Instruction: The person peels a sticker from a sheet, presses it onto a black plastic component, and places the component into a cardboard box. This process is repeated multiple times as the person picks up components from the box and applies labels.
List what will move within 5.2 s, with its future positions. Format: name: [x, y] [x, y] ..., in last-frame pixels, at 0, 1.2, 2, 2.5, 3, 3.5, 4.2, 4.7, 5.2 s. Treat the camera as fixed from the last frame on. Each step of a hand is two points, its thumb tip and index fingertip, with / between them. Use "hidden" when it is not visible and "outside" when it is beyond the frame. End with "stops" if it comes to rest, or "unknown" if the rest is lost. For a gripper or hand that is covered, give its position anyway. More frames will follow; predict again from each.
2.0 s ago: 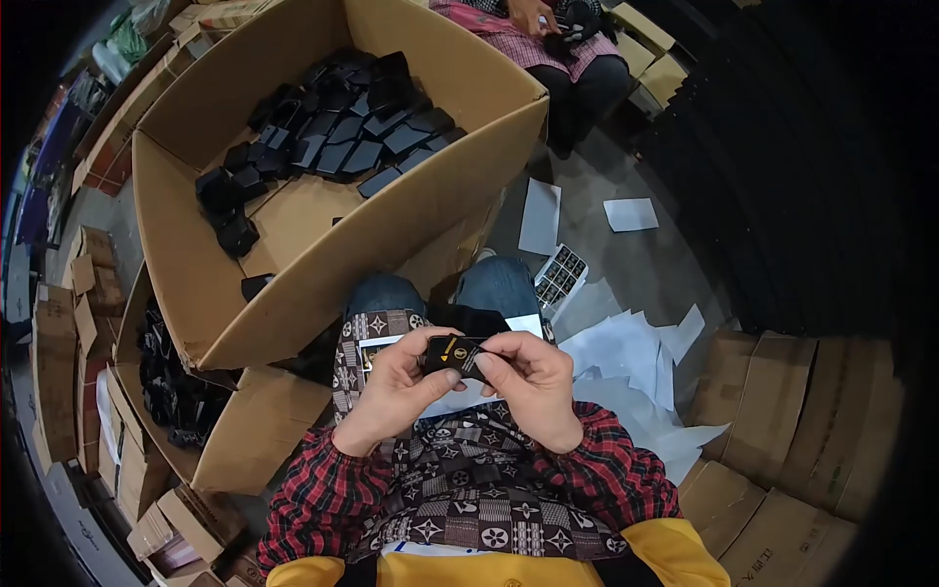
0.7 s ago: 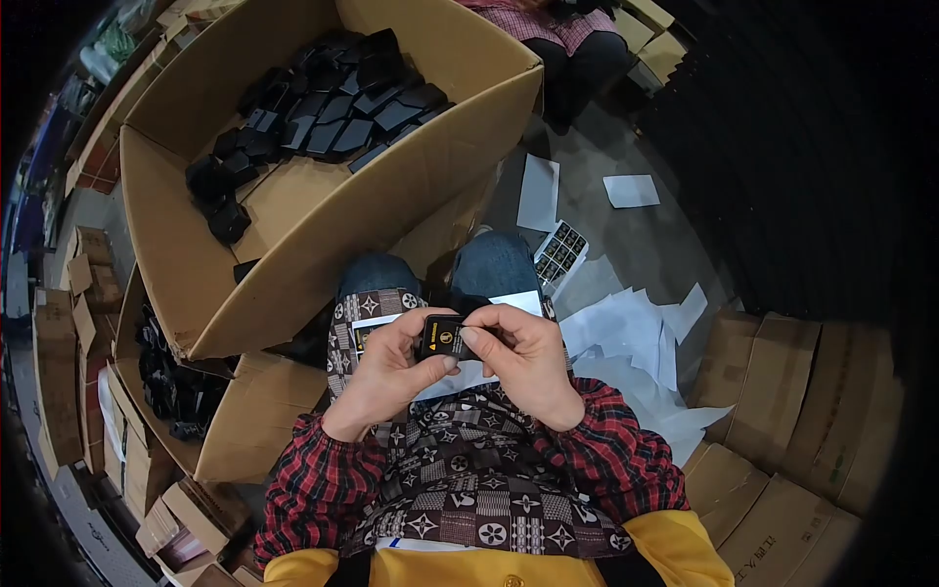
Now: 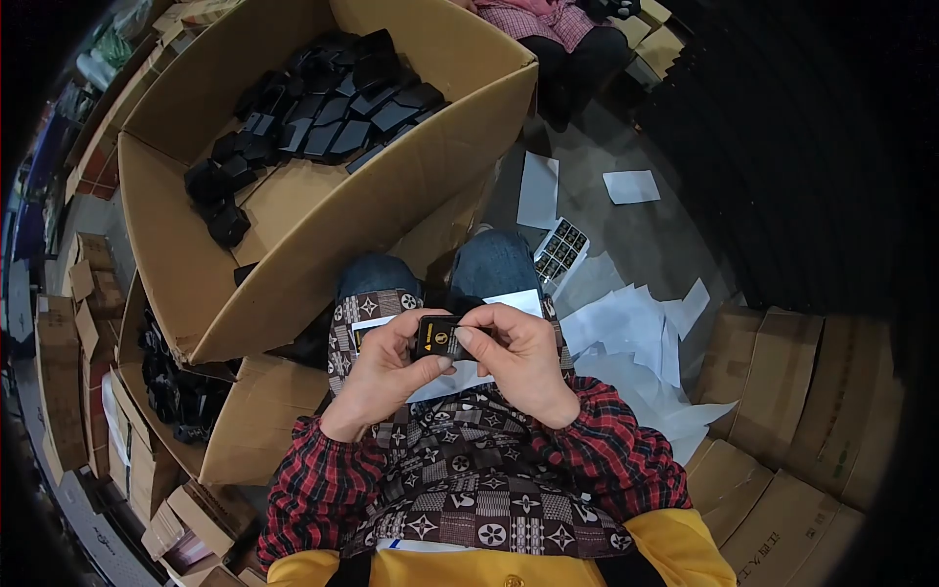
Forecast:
black plastic component: [440, 336] [434, 326] [452, 342] [475, 236] [534, 20] outside outside outside outside
black and yellow warning sticker: [439, 336] [434, 336] [450, 352] [472, 227] [535, 13] outside outside outside outside
black plastic component with warning label: hidden hidden hidden hidden hidden hidden [265, 20] [243, 41] [237, 127]
left hand: [450, 362]/[450, 319] [437, 352]/[439, 326] [413, 348]/[440, 329] [443, 162]/[465, 194] outside [354, 47]/[369, 52] [218, 56]/[217, 59] [226, 55]/[219, 48] [213, 130]/[223, 96]
right hand: [464, 335]/[462, 329] [446, 338]/[460, 318] [450, 337]/[474, 285] [527, 232]/[488, 219] [578, 29]/[552, 27] outside outside outside outside

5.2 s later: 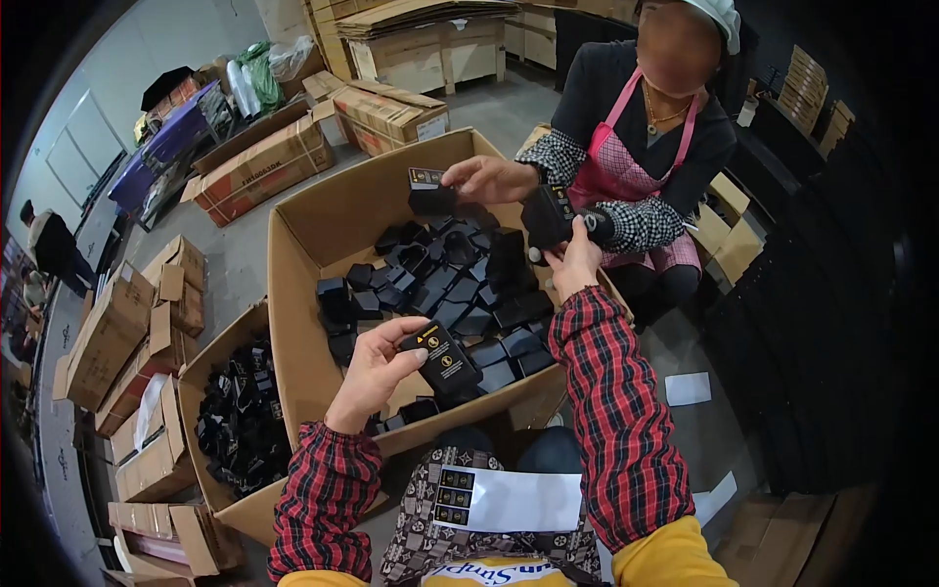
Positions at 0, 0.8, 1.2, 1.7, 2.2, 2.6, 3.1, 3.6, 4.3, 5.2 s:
black plastic component with warning label: [442, 360] [442, 394] [478, 384] [496, 368] [510, 334] [456, 346] [478, 250] [397, 315] hidden hidden
white sticker backing sheet: [508, 500] [508, 500] [508, 500] [508, 500] [508, 500] [508, 500] [508, 500] [508, 500] [505, 506] [521, 514]
left hand: [425, 354]/[432, 323] [430, 389]/[441, 363] [465, 385]/[474, 354] [479, 371]/[486, 341] [493, 327]/[500, 297] [433, 339]/[440, 311] [464, 252]/[463, 230] [380, 329]/[371, 296] [441, 499]/[443, 487] [459, 533]/[462, 528]
right hand: [579, 218]/[568, 226] [504, 344]/[497, 332] [498, 391]/[490, 373] [532, 348]/[522, 329] [546, 344]/[541, 328] [531, 361]/[525, 341] [502, 281]/[496, 251] [538, 391]/[531, 366] [495, 545]/[486, 538] [481, 543]/[465, 541]

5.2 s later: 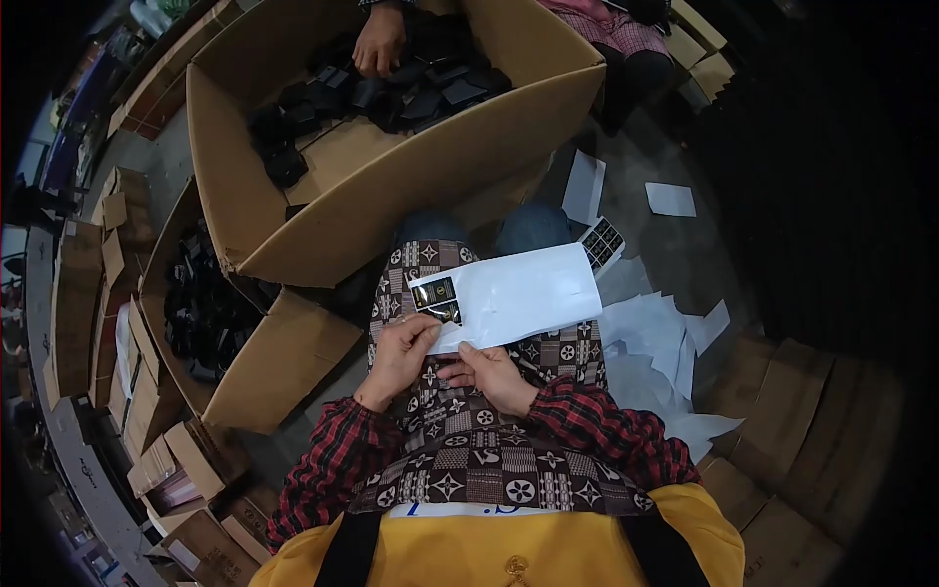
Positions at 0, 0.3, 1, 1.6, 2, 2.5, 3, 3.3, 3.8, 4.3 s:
black and yellow warning sticker: [436, 324] [445, 338] [478, 280] [510, 225] [502, 204] [548, 91] [564, 147] [504, 287] stops
black plastic component: [296, 211] [296, 211] [296, 211] [321, 184] [355, 150] [458, 71] [517, 231] [506, 267] stops
left hand: [434, 332]/[436, 324] [424, 350]/[438, 333] [289, 164]/[288, 145] [321, 224]/[324, 205] [323, 223]/[312, 215] [454, 140]/[424, 46] [504, 260]/[506, 234] [502, 300]/[495, 254] [504, 312]/[500, 263] unknown
right hand: [464, 343]/[445, 345] [474, 338]/[450, 355] [498, 211]/[500, 195] [527, 243]/[529, 220] [534, 240]/[531, 204] [520, 180]/[555, 120] [550, 229]/[585, 170] [532, 282]/[533, 272] [528, 282]/[527, 275] unknown

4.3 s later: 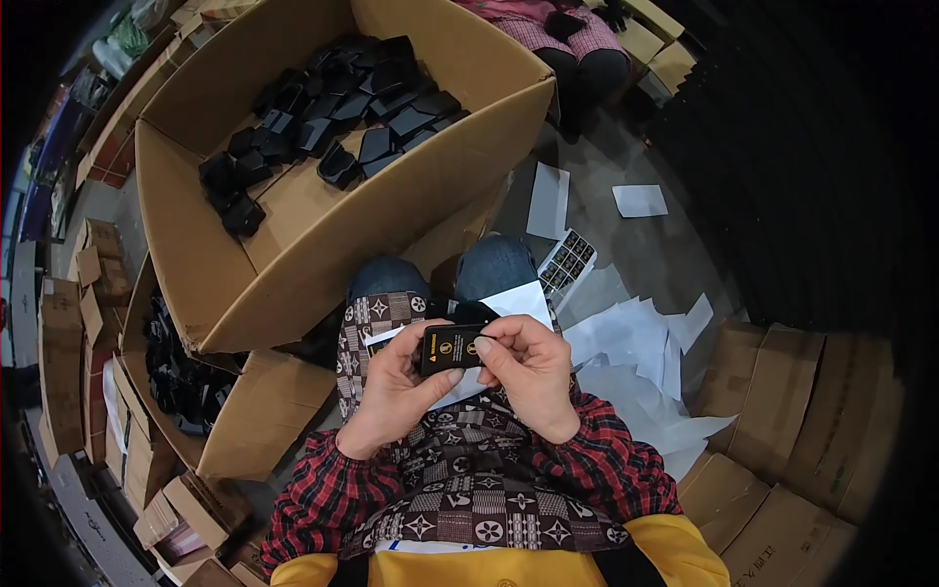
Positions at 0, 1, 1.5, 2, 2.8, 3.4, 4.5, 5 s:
white sticker backing sheet: [464, 379] [464, 379] [464, 379] [464, 379] [464, 379] [477, 344] [469, 352] [472, 357]
black and yellow warning sticker: [394, 375] [394, 375] [394, 375] [394, 375] [394, 375] [409, 367] [406, 373] [417, 367]

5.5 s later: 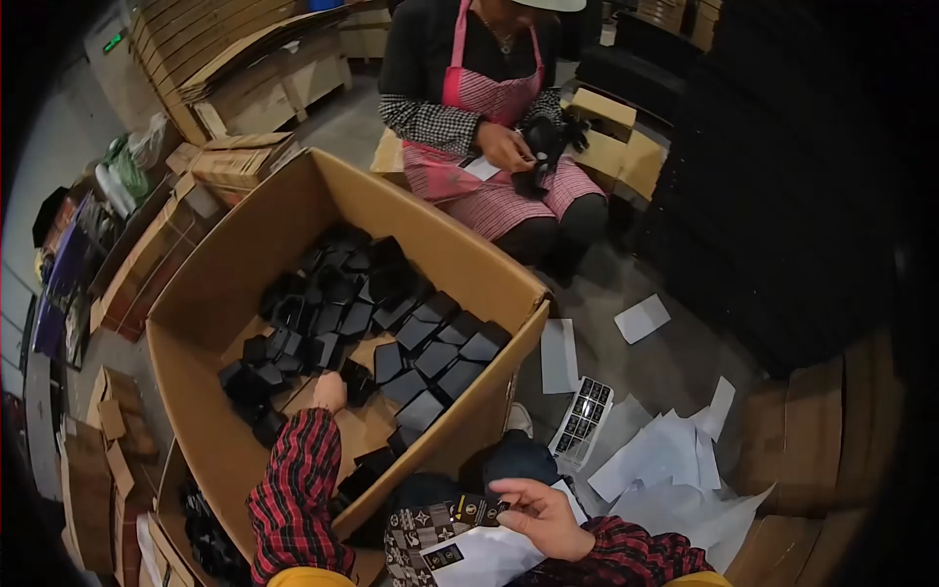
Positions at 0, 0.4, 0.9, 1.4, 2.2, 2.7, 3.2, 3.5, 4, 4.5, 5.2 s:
white sticker backing sheet: [496, 549] [496, 549] [496, 549] [496, 549] [496, 549] [496, 549] [496, 549] [496, 549] [522, 539] [559, 528] hidden
black and yellow warning sticker: [478, 511] [509, 462] [600, 481] outside [501, 586] [495, 585] hidden hidden hidden hidden hidden
black plastic component: [354, 383] [479, 579] [529, 550] [504, 571] [504, 571] [489, 566] outside hidden hidden hidden hidden
black and yellow warning sticker: [443, 556] [443, 556] [443, 556] [443, 556] [443, 556] [443, 556] [443, 556] [443, 556] [472, 552] [464, 565] [548, 545]
left hand: [343, 384]/[333, 381] [437, 547]/[472, 541] [506, 578]/[508, 551] outside/[497, 568] outside/[503, 569] outside/[497, 576] outside outside [473, 578]/[465, 564] [463, 576]/[466, 569] [525, 575]/[544, 566]
right hand: [507, 511]/[502, 488] [560, 507]/[520, 466] [536, 561]/[596, 492] outside/[519, 577] [517, 579]/[516, 573] [505, 584]/[517, 550] [537, 565]/[522, 559] outside [495, 575]/[477, 566] outside/[509, 576] [568, 544]/[552, 549]

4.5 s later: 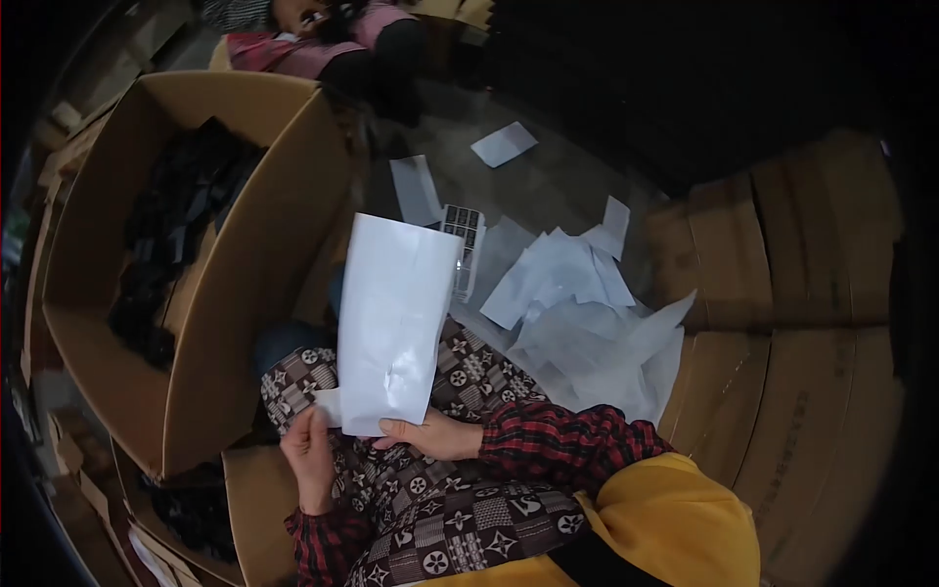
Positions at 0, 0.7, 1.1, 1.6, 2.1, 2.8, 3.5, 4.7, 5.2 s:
black and yellow warning sticker: [327, 406] [318, 342] [247, 266] [268, 154] [325, 230] [277, 344] [281, 370] [292, 372] [283, 387]
black plastic component: hidden [160, 231] [203, 219] [144, 181] [311, 327] [281, 351] [292, 365] [283, 359] [288, 378]
left hand: [316, 413]/[321, 406] [318, 363]/[325, 338] [209, 216]/[196, 207] [164, 215]/[134, 174] [292, 355]/[276, 322] [299, 366]/[289, 337] [325, 386]/[306, 343] [295, 388]/[291, 368] [274, 400]/[288, 379]
right hand: [388, 418]/[369, 405] [372, 318]/[359, 331] [313, 280]/[304, 263] [318, 225]/[314, 192] [349, 348]/[360, 247] [335, 331]/[330, 319] [326, 356]/[327, 353] [319, 358]/[336, 291] [301, 386]/[306, 328]

